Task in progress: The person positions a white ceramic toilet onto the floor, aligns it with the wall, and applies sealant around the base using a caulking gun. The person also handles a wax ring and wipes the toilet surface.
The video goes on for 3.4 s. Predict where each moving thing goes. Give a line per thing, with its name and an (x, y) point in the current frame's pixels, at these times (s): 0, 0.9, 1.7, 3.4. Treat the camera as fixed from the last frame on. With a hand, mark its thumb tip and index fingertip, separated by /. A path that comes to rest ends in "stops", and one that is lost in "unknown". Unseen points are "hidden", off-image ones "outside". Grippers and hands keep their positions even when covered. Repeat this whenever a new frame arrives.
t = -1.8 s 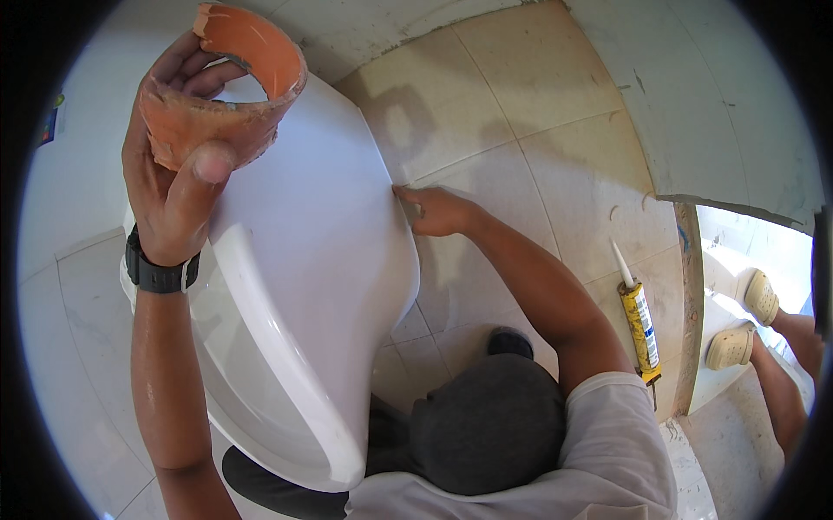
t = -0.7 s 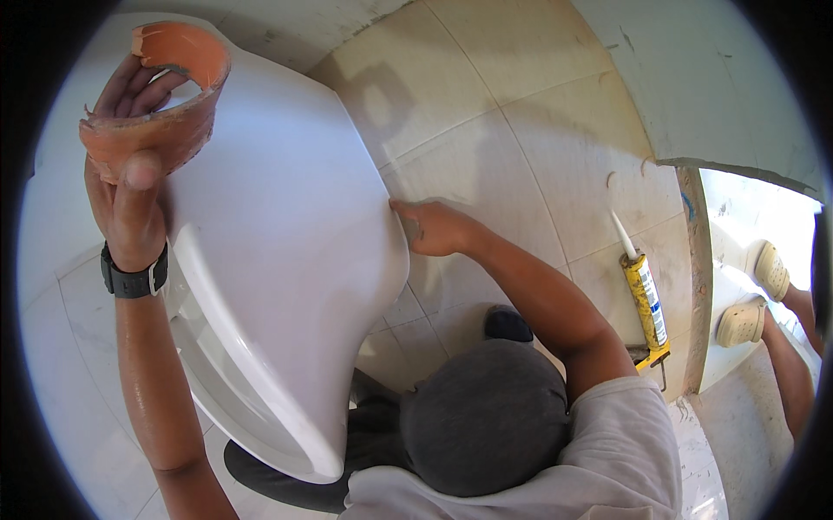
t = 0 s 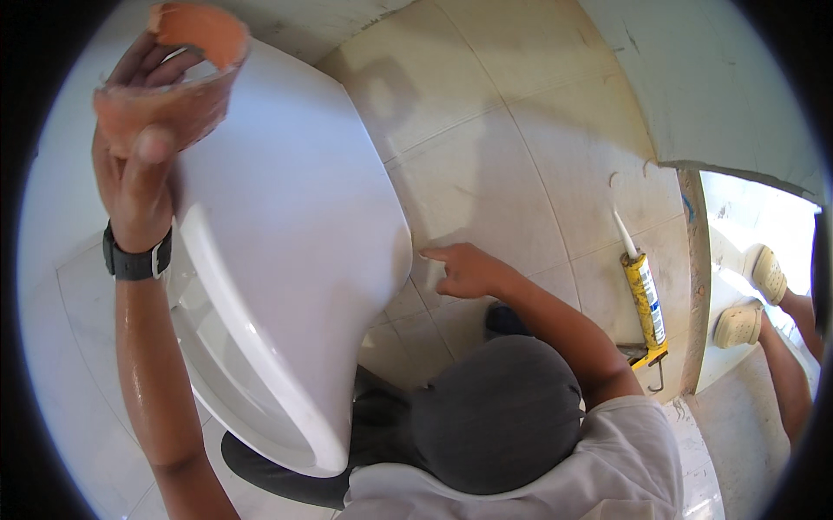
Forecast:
broken orange pipe piece: (172, 83) (226, 73) (210, 73) (147, 99)
left hand: (171, 145)/(157, 42) (223, 154)/(216, 15) (198, 156)/(216, 17) (89, 181)/(171, 83)
right hand: (443, 281)/(418, 240) (385, 172)/(300, 70) (360, 111)/(274, 52) (418, 232)/(399, 189)

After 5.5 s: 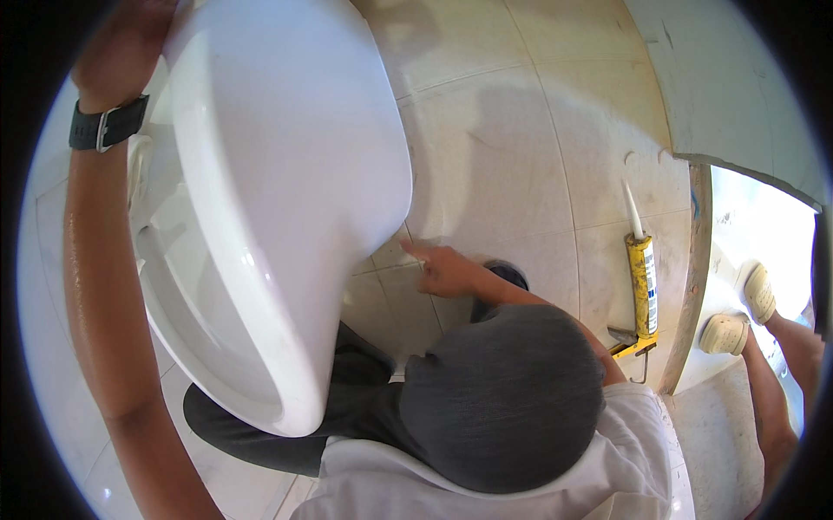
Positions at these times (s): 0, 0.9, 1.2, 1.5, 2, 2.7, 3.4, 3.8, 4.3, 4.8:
broken orange pipe piece: hidden outside outside outside outside (177, 5) (499, 119) (528, 248) (534, 294) (534, 294)
right hand: (426, 281)/(409, 236) (413, 42)/outside (511, 1)/outside outside outside (595, 91)/(619, 34) unknown

